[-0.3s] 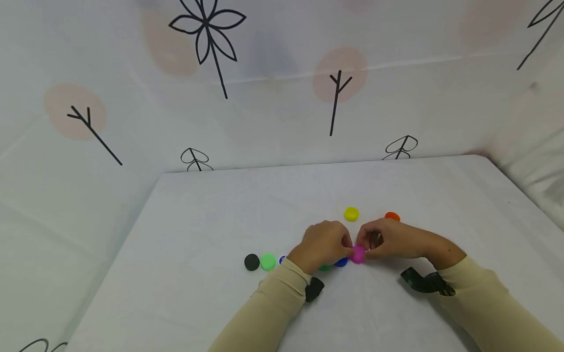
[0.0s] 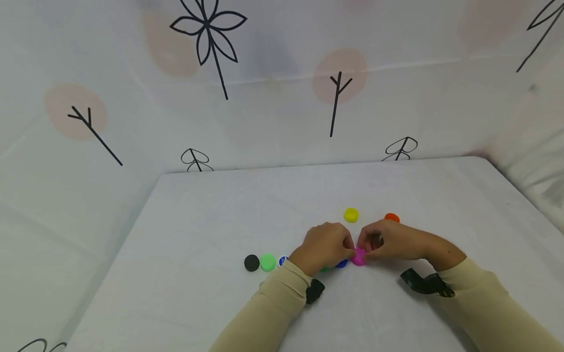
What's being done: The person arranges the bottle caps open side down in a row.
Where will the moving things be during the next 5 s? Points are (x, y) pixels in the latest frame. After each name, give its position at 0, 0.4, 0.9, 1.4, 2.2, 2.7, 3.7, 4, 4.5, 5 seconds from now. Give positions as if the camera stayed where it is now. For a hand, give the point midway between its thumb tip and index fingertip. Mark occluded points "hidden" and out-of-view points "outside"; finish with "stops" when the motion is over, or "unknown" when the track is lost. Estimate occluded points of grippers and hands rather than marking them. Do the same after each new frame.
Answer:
left hand: (363, 257) (363, 256) (363, 227) (359, 224) (361, 229) (358, 220) (360, 213) (362, 215) stops
right hand: (371, 258) (369, 249) (365, 216) (362, 221) (361, 227) (361, 223) (364, 215) stops

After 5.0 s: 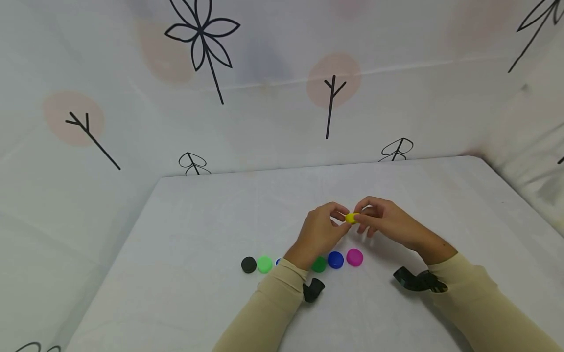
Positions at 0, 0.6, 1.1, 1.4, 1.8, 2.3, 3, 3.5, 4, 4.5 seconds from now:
yellow bottle cap: (351, 218) (353, 218) (362, 225) (367, 234) (369, 242) (372, 250) (374, 254) stops
left hand: (359, 220) (359, 219) (368, 227) (373, 238) (374, 244) (377, 251) (377, 255) stops
right hand: (362, 217) (363, 218) (374, 225) (379, 236) (379, 245) (382, 255) (383, 259) stops

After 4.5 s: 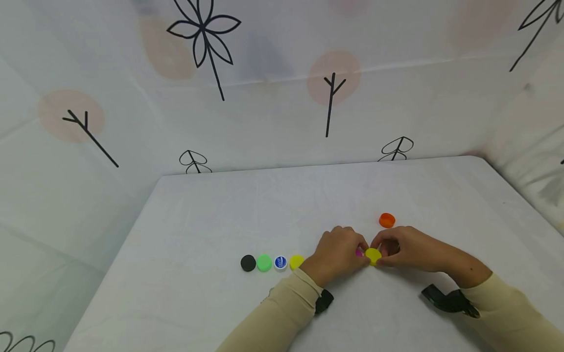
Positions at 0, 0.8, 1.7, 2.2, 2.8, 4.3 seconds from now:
orange bottle cap: (387, 221) (387, 221) (386, 228) (386, 226) (386, 221) (392, 238)
left hand: (378, 257) (389, 238) (391, 238) (393, 235) (391, 222) (397, 241)
right hand: (383, 260) (399, 222) (396, 231) (396, 230) (396, 222) (403, 240)

